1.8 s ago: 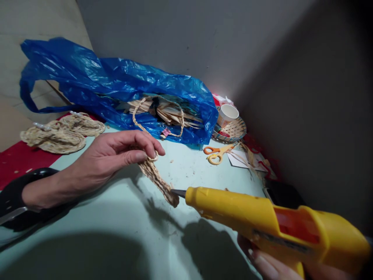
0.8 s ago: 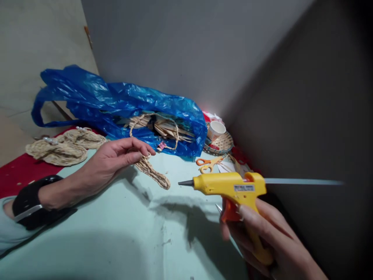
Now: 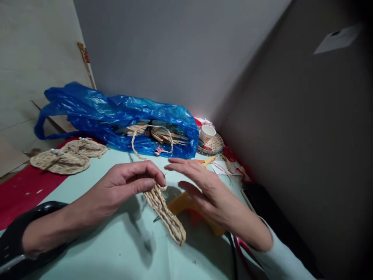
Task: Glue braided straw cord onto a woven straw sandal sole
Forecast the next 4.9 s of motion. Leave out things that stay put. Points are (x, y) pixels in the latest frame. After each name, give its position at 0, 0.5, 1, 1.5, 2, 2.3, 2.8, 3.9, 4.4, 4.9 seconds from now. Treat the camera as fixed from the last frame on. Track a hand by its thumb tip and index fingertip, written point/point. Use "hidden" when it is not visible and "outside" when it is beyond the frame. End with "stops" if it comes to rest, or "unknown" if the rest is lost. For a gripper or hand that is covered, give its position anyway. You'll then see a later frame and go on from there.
woven straw sandal sole: (165, 213) (163, 208) (161, 204) (161, 203) (160, 202) (159, 202) (158, 204) (156, 198) stops
braided straw cord: (135, 149) (169, 172) (172, 178) (173, 181) (173, 182) (173, 183) (172, 184) (168, 183) (165, 182) (165, 182)
left hand: (157, 178)/(163, 187) (158, 179)/(160, 188) (156, 177)/(160, 187) (157, 179)/(160, 189) (157, 179)/(159, 190) (158, 179)/(160, 191) (157, 183)/(159, 193) (157, 178)/(156, 185) (154, 174)/(154, 181) (153, 175)/(153, 181)
right hand: (185, 183)/(168, 174) (188, 186)/(174, 188) (180, 195)/(174, 203) (181, 199)/(169, 214) (181, 199)/(170, 217) (178, 205)/(168, 216) (174, 207)/(168, 220) (182, 202)/(168, 213) (186, 200)/(170, 200) (184, 204)/(168, 204)

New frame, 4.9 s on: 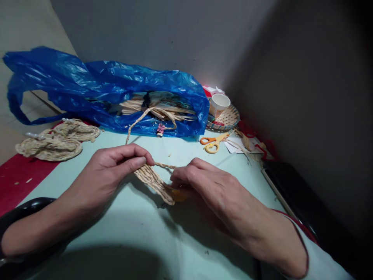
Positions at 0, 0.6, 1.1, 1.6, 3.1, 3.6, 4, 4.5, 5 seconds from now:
woven straw sandal sole: (154, 183) (157, 180) (159, 181) (161, 189) (168, 191) (168, 186) (161, 181) (162, 173) (168, 175)
braided straw cord: (164, 166) (160, 164) (165, 166) (174, 162) (172, 158) (171, 165) (162, 166) (136, 128) (138, 128)
left hand: (151, 157)/(152, 165) (149, 159)/(152, 166) (157, 162)/(161, 172) (160, 188)/(176, 182) (149, 187)/(174, 185) (152, 185)/(172, 181) (149, 168)/(162, 159) (155, 149)/(152, 163) (156, 160)/(155, 159)
right hand: (192, 191)/(172, 192) (163, 204)/(165, 191) (174, 190)/(170, 193) (171, 192)/(169, 189) (195, 186)/(183, 188) (178, 196)/(178, 189) (183, 188)/(183, 190) (189, 180)/(187, 184) (193, 179)/(190, 185)

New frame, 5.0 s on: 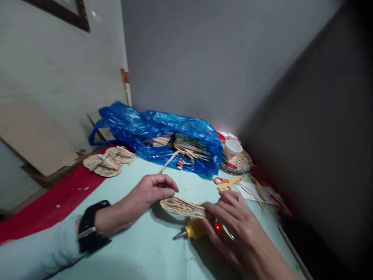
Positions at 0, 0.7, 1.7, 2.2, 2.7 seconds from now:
woven straw sandal sole: (185, 208) (186, 203) (185, 198) (190, 190) (193, 189)
braided straw cord: (168, 163) (156, 177) (166, 169) (172, 166) (182, 154)
straw sandal with pearl beads: (102, 165) (102, 165) hidden hidden (163, 202)
left hand: (178, 192)/(176, 191) (149, 160)/(148, 165) unknown
right hand: (206, 216)/(203, 222) (211, 213)/(204, 211) (205, 212)/(201, 212) (206, 212)/(204, 213) (205, 214)/(203, 210)

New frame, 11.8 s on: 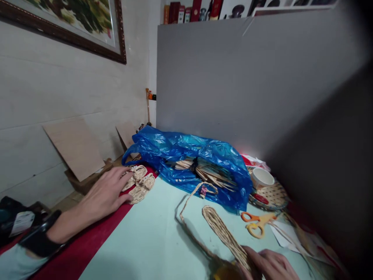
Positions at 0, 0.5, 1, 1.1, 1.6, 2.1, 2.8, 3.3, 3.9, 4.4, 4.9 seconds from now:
woven straw sandal sole: hidden hidden (224, 239) (226, 246) (262, 275) (258, 274) outside (219, 236) (203, 198) (214, 222) (225, 228)
braided straw cord: hidden hidden (206, 244) (212, 252) (239, 213) (234, 211) (239, 218) (257, 243) (231, 207) (251, 243) (245, 243)
left hand: (130, 192)/(133, 180) (141, 182)/(141, 178) unknown

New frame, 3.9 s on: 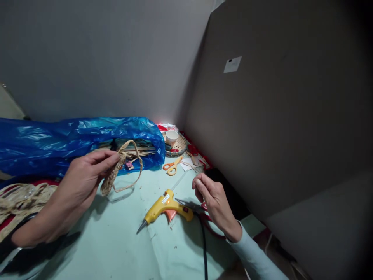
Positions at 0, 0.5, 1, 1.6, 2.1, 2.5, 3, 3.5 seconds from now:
woven straw sandal sole: (112, 174) (119, 186) (138, 184) (107, 185) (81, 170) (92, 194) (108, 215) (108, 214)
braided straw cord: (140, 167) (149, 181) (151, 184) (146, 176) (129, 158) (139, 171) (137, 173) (133, 169)
left hand: (124, 156)/(124, 155) (142, 167)/(139, 177) (151, 169)/(148, 174) (132, 164)/(127, 166) (99, 157)/(89, 144) (124, 164)/(116, 166) (136, 170)/(127, 182) (136, 170)/(125, 181)
right hand: (194, 178)/(194, 192) (195, 213)/(192, 221) unknown

